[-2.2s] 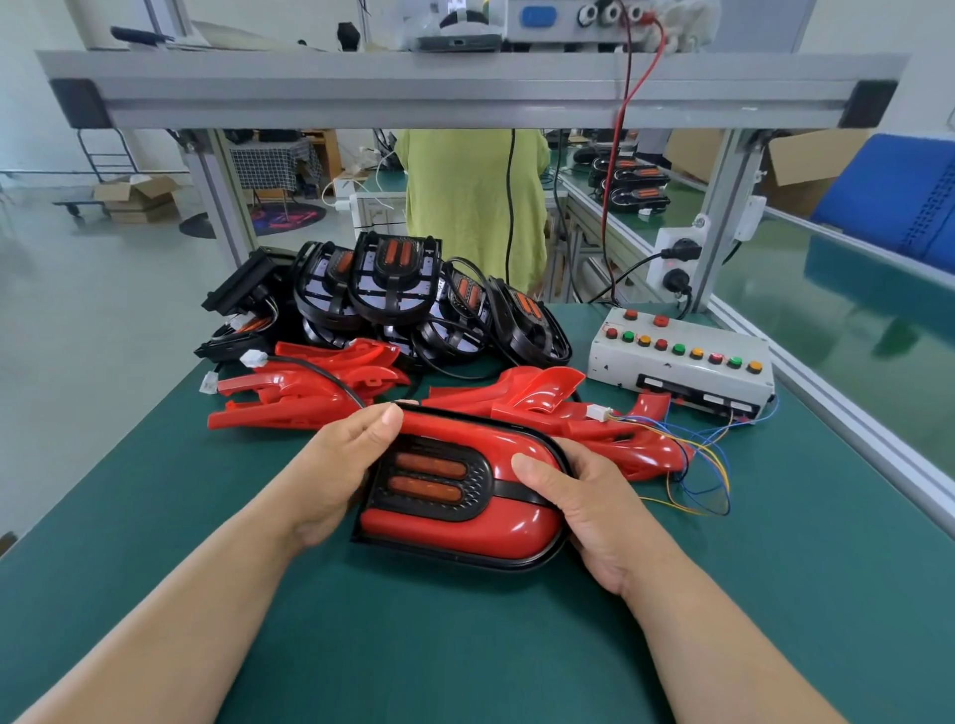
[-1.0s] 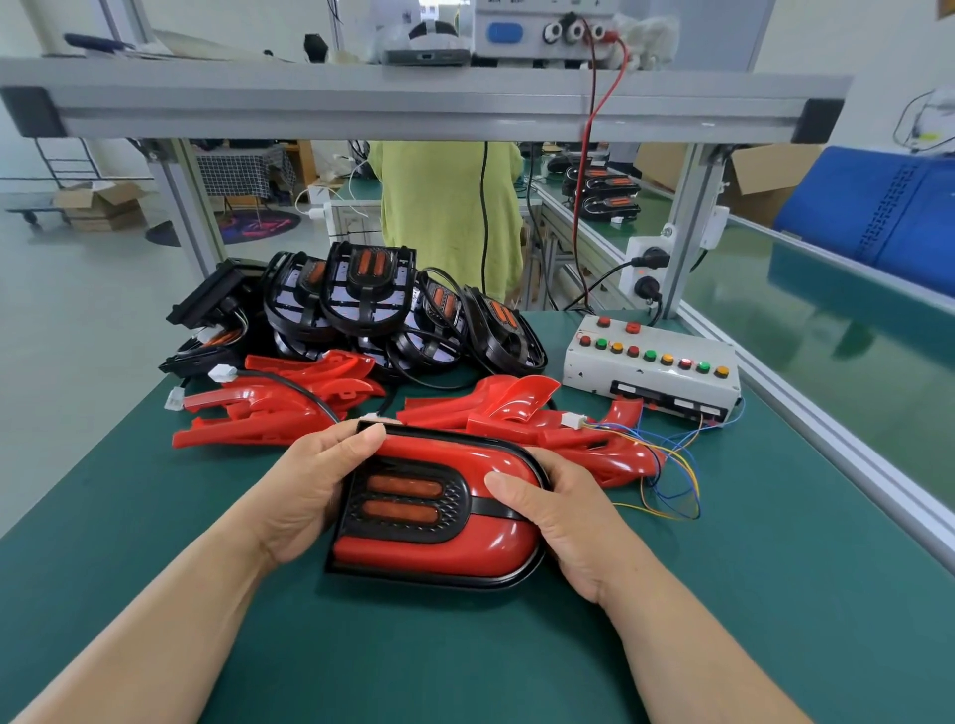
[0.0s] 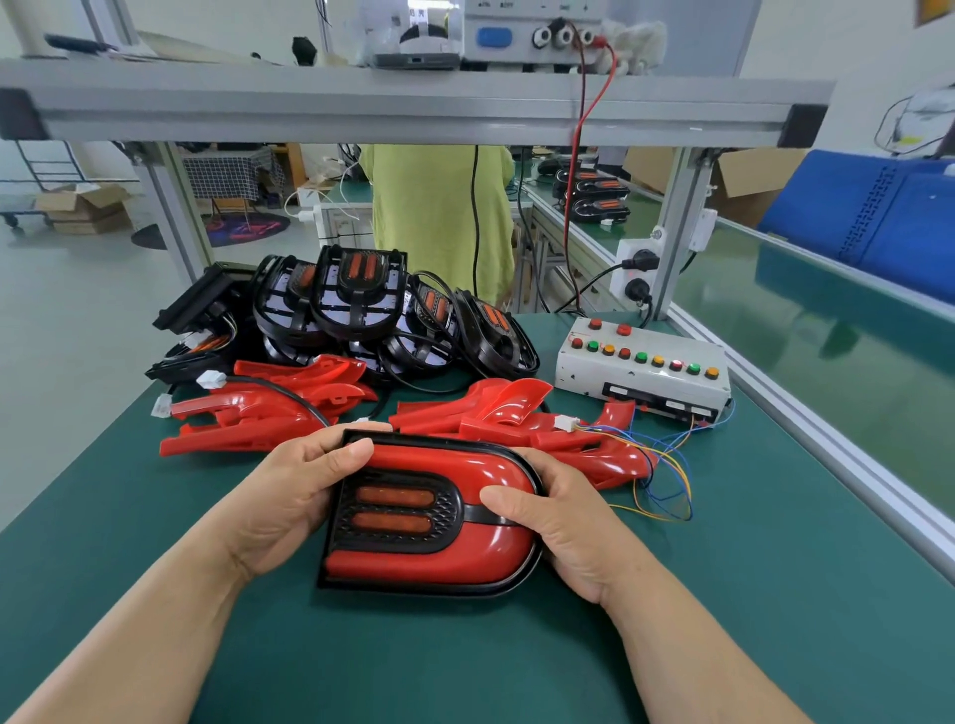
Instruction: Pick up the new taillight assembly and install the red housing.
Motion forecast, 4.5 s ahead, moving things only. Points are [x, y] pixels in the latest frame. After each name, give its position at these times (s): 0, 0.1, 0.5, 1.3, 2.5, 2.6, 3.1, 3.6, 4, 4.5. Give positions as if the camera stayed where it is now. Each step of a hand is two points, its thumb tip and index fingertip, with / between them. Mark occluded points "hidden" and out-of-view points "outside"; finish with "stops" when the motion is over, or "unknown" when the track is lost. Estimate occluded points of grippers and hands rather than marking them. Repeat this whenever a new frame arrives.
left hand: [371, 446]/[403, 438] [373, 447]/[405, 448] [372, 452]/[400, 448] [371, 450]/[391, 438] [376, 436]/[396, 436] [376, 433]/[397, 432] [363, 428]/[397, 440] [353, 432]/[383, 431] [344, 422]/[378, 443] [226, 351]/[210, 321]
right hand: [479, 500]/[475, 457] [478, 499]/[474, 458] [478, 499]/[473, 454] [476, 497]/[473, 453] [475, 485]/[473, 452] [476, 481]/[476, 448] [515, 451]/[500, 462] [588, 402]/[584, 391] [596, 429]/[591, 446] [602, 435]/[595, 438]

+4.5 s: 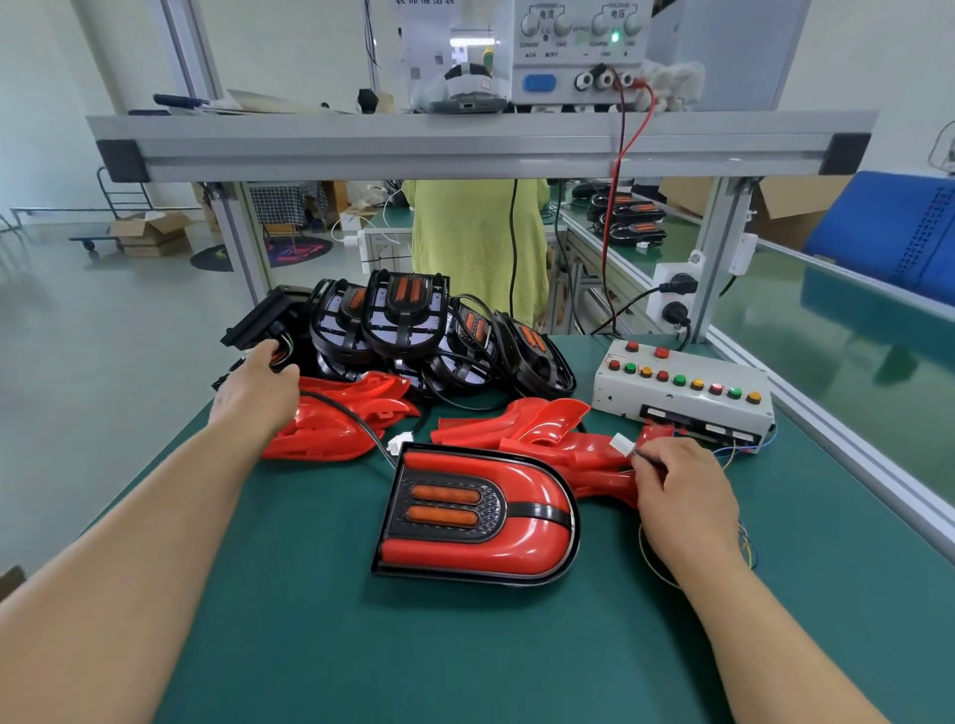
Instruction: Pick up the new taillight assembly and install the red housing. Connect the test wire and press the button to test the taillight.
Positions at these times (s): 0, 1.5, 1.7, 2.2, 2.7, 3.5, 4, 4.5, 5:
colored test wire with white connector: [622, 443] [599, 437] [589, 442] [541, 431] [522, 429] [557, 399] [515, 426] stops
left hand: [286, 366]/[273, 339] [462, 416]/[474, 400] [457, 420]/[471, 408] [460, 432]/[467, 413] [473, 421]/[483, 426] [472, 406]/[464, 439] [481, 402]/[471, 439] [505, 401]/[485, 436] [506, 408]/[488, 442]
right hand: [640, 456]/[632, 459] [608, 449]/[607, 440] [595, 453]/[596, 440] [548, 442]/[546, 431] [529, 441]/[531, 426] [557, 413]/[561, 402] [512, 438]/[519, 429] stops

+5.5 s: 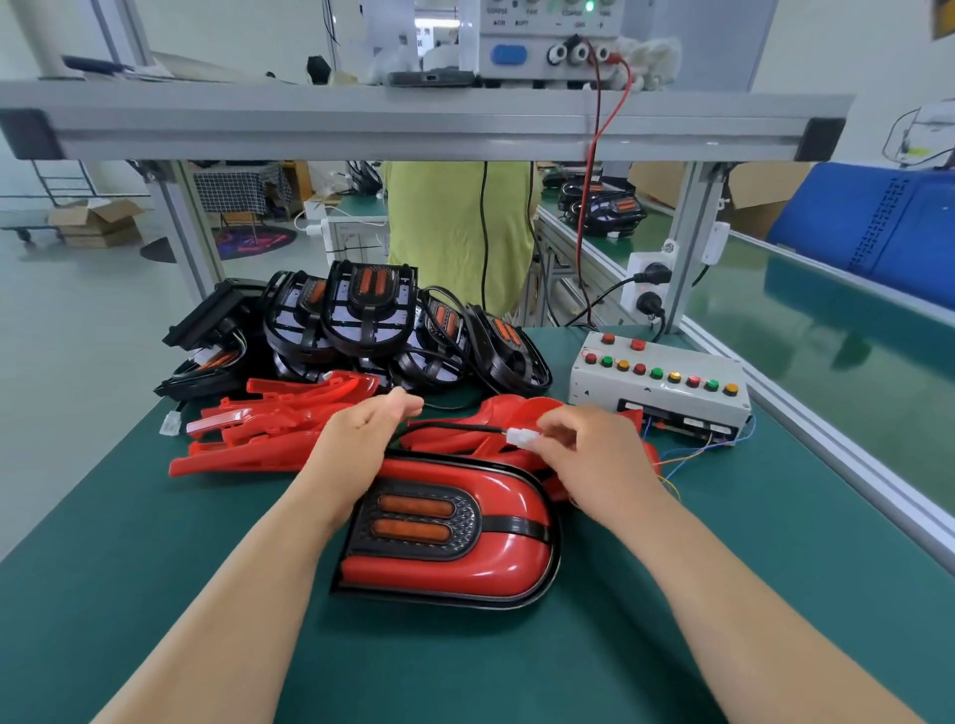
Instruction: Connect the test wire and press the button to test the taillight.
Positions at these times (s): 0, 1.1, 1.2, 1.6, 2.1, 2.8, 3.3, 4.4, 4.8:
red and black taillight assembly: [449, 528] [479, 524] stops
colored test wire with white connector: [525, 439] [548, 438] stops
left hand: [400, 389]/[428, 401] [415, 415]/[432, 430] stops
right hand: [523, 433]/[531, 425] [557, 395]/[580, 403] [552, 392]/[579, 402] [552, 389]/[576, 402] [547, 390]/[579, 383] [558, 390]/[575, 369] [607, 384]/[630, 348] [600, 391]/[617, 354] [599, 391]/[616, 355]

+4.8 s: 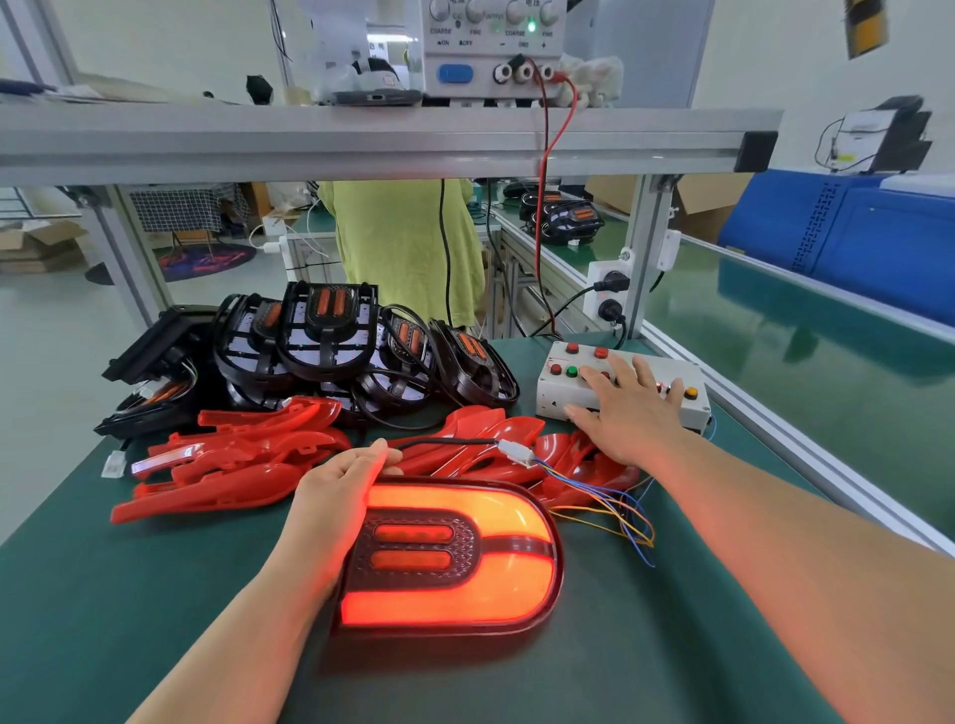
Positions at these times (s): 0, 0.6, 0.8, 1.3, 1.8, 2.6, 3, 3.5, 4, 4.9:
colored test wire with white connector: [519, 452] [519, 452] [519, 452] [519, 452] [519, 452] [519, 452] [515, 452] [515, 445] [482, 422] [447, 454]
left hand: [380, 439]/[403, 451] [378, 438]/[401, 450] [380, 438]/[403, 452] [381, 438]/[404, 453] [381, 438]/[404, 452] [381, 436]/[407, 452] [380, 438]/[406, 454] [383, 437]/[407, 455] [384, 430]/[408, 450] [446, 463]/[446, 435]
right hand: [566, 401]/[581, 364] [565, 405]/[581, 364] [566, 404]/[581, 363] [567, 406]/[581, 363] [564, 408]/[580, 364] [538, 375]/[552, 367] [504, 458]/[527, 437] [517, 456]/[519, 450] [474, 425]/[485, 423] [446, 472]/[442, 444]

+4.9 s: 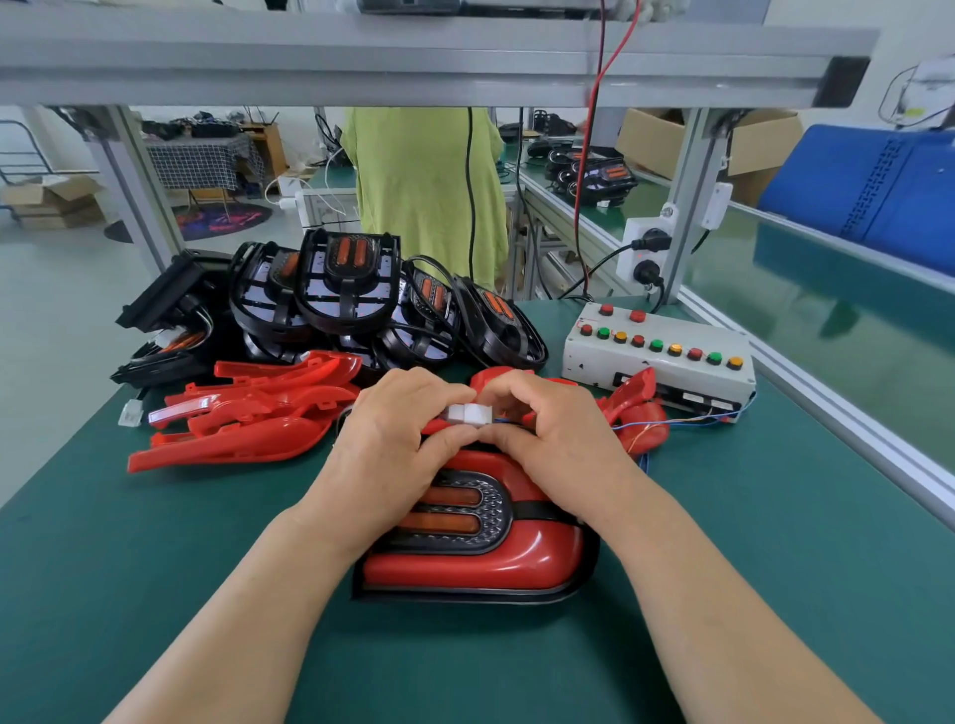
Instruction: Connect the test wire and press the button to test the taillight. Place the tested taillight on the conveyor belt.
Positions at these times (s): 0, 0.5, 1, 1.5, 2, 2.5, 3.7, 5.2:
red and black taillight assembly: [477, 521] [477, 521] [477, 521] [477, 521] [477, 521] [477, 521] [427, 376] [458, 392]
colored test wire with white connector: [477, 413] [480, 410] [476, 411] [492, 410] [574, 400] [564, 408] [570, 421] [570, 421]
left hand: [477, 423]/[477, 393] [465, 412]/[471, 403] [463, 412]/[474, 404] [439, 403]/[454, 395] [416, 394]/[432, 374] [426, 412]/[425, 421] [291, 352]/[320, 359] [379, 396]/[402, 391]
right hand: [475, 432]/[472, 403] [480, 423]/[476, 404] [483, 419]/[476, 397] [502, 416]/[491, 396] [574, 390]/[579, 402] [584, 430]/[605, 452] [423, 375]/[389, 372] [488, 387]/[440, 391]

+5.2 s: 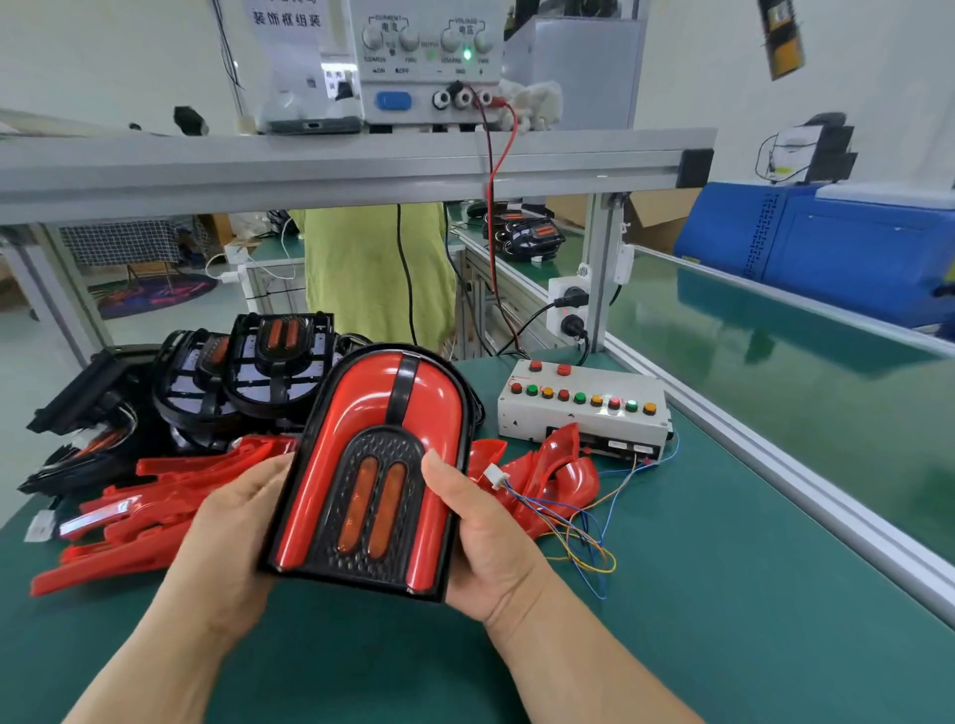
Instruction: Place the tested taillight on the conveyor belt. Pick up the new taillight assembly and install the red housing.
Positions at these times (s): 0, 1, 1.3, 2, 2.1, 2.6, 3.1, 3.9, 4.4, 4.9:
red and black taillight assembly: [379, 473] [382, 488] [383, 472] [620, 435] [683, 436] outside outside outside outside outside
right hand: [405, 467]/[364, 473] [411, 458]/[367, 470] [416, 437]/[375, 458] [652, 377]/[631, 404] [717, 378]/[688, 405] outside outside outside outside outside

